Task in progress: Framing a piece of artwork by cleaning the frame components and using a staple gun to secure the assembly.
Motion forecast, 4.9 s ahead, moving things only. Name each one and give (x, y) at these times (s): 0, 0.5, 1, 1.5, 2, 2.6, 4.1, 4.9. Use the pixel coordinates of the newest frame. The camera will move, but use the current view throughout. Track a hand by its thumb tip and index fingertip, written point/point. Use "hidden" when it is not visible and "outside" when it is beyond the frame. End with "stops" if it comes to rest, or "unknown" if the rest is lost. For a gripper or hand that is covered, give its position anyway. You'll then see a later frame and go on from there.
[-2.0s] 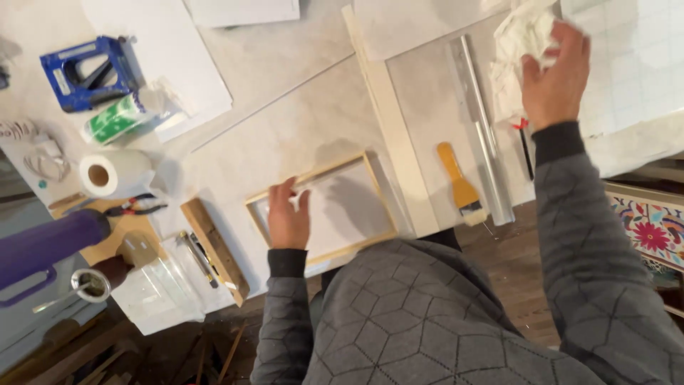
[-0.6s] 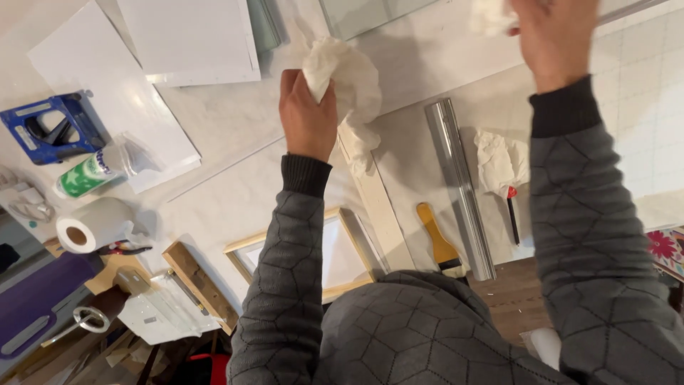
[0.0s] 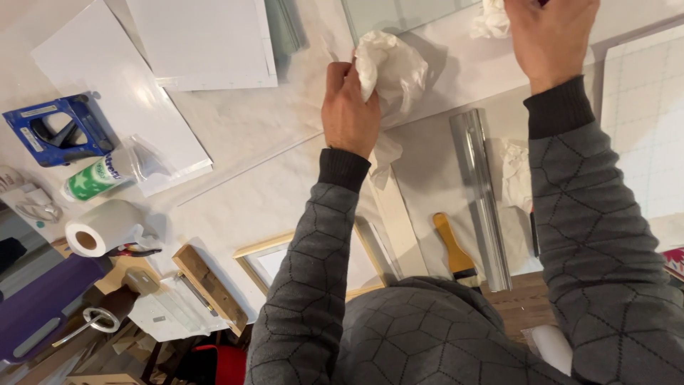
crumpled white paper towel with a trailing strip: (391, 73) (395, 74) (383, 69) (354, 48) (305, 76) (353, 40) (306, 335) (317, 355)
large crumpled white paper towel: (491, 18) (498, 19) (498, 21) (494, 24) (508, 12) (506, 18) (400, 306) (385, 362)
clear glass pane: (406, 11) (406, 11) (406, 11) (406, 11) (405, 7) (423, 5) (336, 373) outside
left hand: (369, 84)/(361, 53) (370, 87)/(364, 50) (369, 76)/(361, 66) (336, 57)/(342, 57) (284, 85)/(265, 82) (341, 34)/(343, 25) (295, 347)/(292, 336) (315, 362)/(320, 355)
right hand: outside/(532, 13) outside/(536, 12) outside/(529, 3) outside/(509, 1) outside outside/(516, 6) (414, 322)/(407, 295) (390, 373)/(393, 354)

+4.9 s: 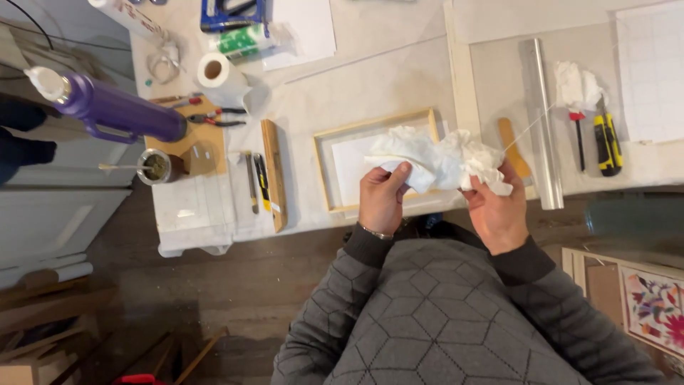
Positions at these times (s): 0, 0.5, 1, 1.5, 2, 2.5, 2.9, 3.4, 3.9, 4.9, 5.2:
crumpled white paper towel with a trailing strip: (406, 156) (377, 189) (173, 172) (95, 125) outside (31, 69) (337, 174) (359, 202) (350, 202) (361, 165) (343, 172)
large crumpled white paper towel: (472, 163) (499, 117) (394, 159) (405, 173) (420, 177) (431, 162) (518, 94) (501, 165) (503, 175) (592, 147) (537, 151)
clear glass pane: (449, 148) (444, 148) (302, 170) (284, 148) (272, 121) (295, 123) (420, 125) (429, 177) (415, 184) (369, 150) (369, 150)
left hand: (401, 164)/(406, 162) (377, 198)/(383, 195) (185, 185)/(173, 172) (114, 145)/(94, 136) outside (33, 116)/(17, 92) (318, 174)/(327, 168) (344, 204)/(352, 203) (338, 203)/(346, 201) (365, 187)/(362, 179) (292, 192)/(295, 181)
right hand: (475, 178)/(483, 148) (510, 129)/(518, 100) (412, 166)/(400, 139) (423, 176)/(411, 152) (436, 178)/(423, 156) (446, 166)/(441, 146) (544, 90)/(534, 77) (527, 154)/(517, 158) (525, 164)/(511, 165) (605, 148)/(594, 133) (540, 152)/(544, 135)

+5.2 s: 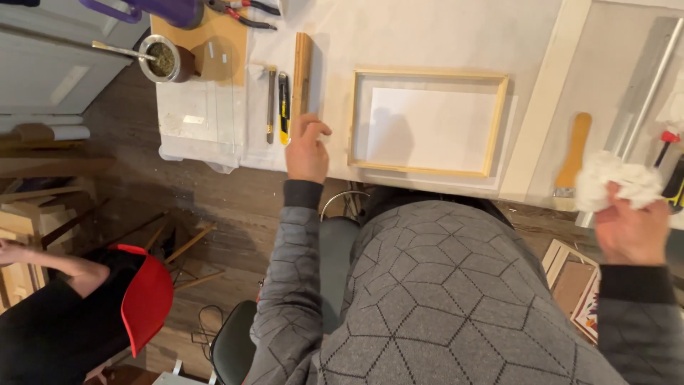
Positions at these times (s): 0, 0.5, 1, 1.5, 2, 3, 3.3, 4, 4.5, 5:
crumpled white paper towel with a trailing strip: (380, 134) (342, 137) (342, 146) (340, 149) (346, 150) (345, 157) (344, 193) (351, 196) stops
large crumpled white paper towel: (616, 182) (514, 166) (503, 162) (498, 157) (502, 165) (501, 165) (505, 165) (513, 170) (548, 200) (520, 197)
left hand: (319, 143)/(326, 133) (341, 123)/(342, 112) (349, 125)/(349, 108) (349, 126)/(350, 97) (356, 128)/(357, 96) (357, 133)/(357, 106) (367, 184)/(356, 135) (373, 179)/(360, 143) (371, 175)/(355, 142) (362, 174)/(358, 148)
right hand: (619, 185)/(634, 166) (512, 172)/(512, 159) (501, 167)/(500, 156) (496, 156)/(495, 147) (500, 163)/(498, 160) (501, 160)/(507, 156) (507, 158)/(513, 157) (523, 169)/(525, 168) (565, 202)/(561, 196) (513, 197)/(523, 192)

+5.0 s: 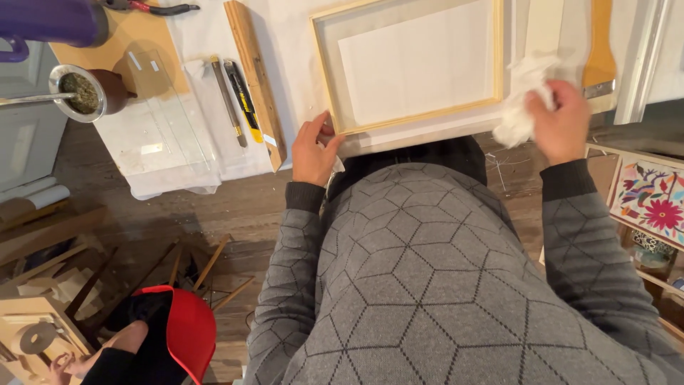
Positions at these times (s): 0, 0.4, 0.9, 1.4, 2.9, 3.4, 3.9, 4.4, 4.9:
large crumpled white paper towel: (524, 102) (515, 94) (477, 93) (455, 95) (508, 78) (490, 93) (479, 91) (465, 82) (492, 83)
clear glass pane: (409, 59) (409, 59) (409, 59) (409, 59) (409, 59) (408, 54) (413, 48) (423, 43) (419, 47)
light wooden picture frame: (409, 59) (409, 59) (409, 59) (409, 59) (412, 51) (408, 57) (409, 55) (421, 49) (416, 53)
left hand: (342, 138)/(327, 110) (339, 136)/(328, 115) (333, 136)/(324, 120) (334, 143)/(328, 123) (338, 132)/(332, 116) (327, 129)/(327, 117) (331, 132)/(329, 118) stops
right hand: (516, 105)/(526, 95) (516, 93)/(529, 79) (488, 106)/(483, 99) (465, 103)/(456, 104) (510, 77)/(517, 65) (511, 100)/(502, 87) (494, 103)/(479, 83) (466, 101)/(462, 89) (526, 74)/(495, 68)

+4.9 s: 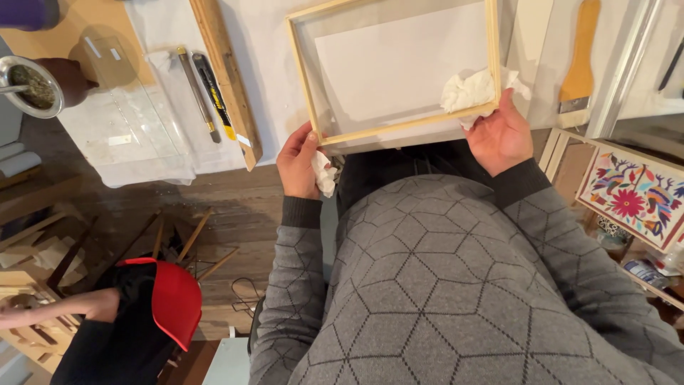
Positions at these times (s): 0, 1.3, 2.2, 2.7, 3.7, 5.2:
crumpled white paper towel with a trailing strip: (325, 173) (328, 165) (326, 147) (331, 144) (325, 123) (303, 134)
large crumpled white paper towel: (479, 93) (479, 87) (469, 84) (467, 86) (466, 87) (468, 76)
light wooden picture frame: (399, 60) (399, 55) (391, 50) (390, 49) (398, 50) (393, 54)
left hand: (313, 134)/(314, 123) (314, 168)/(309, 144) (306, 130)/(322, 121) (311, 126)/(323, 123) (313, 129)/(306, 129) (296, 133)/(289, 133)
right hand: (514, 88)/(483, 76) (502, 97)/(485, 79) (496, 91)/(479, 79) (489, 94)/(473, 84) (488, 98)/(472, 81) (521, 87)/(518, 70)

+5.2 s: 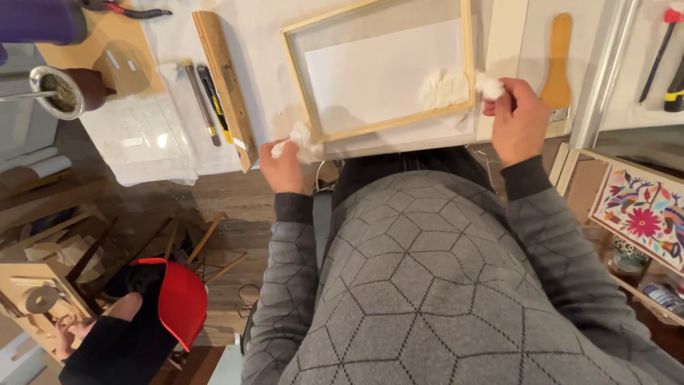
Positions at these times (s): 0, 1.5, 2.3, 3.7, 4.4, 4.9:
crumpled white paper towel with a trailing strip: (299, 143) (349, 136) (338, 144) (309, 171) (309, 176) (307, 168)
large crumpled white paper towel: (454, 89) (584, 46) (451, 101) (485, 126) (460, 133) (461, 134)
left hand: (293, 143)/(287, 143) (396, 136)/(400, 127) (390, 138)/(391, 136) (301, 147)/(302, 138) (301, 148)/(302, 142) (281, 154)/(292, 141)
right hand: (505, 99)/(501, 82) (593, 76)/(597, 61) (456, 108)/(444, 108) (490, 128)/(483, 116) (479, 114)/(460, 111) (483, 116)/(463, 114)

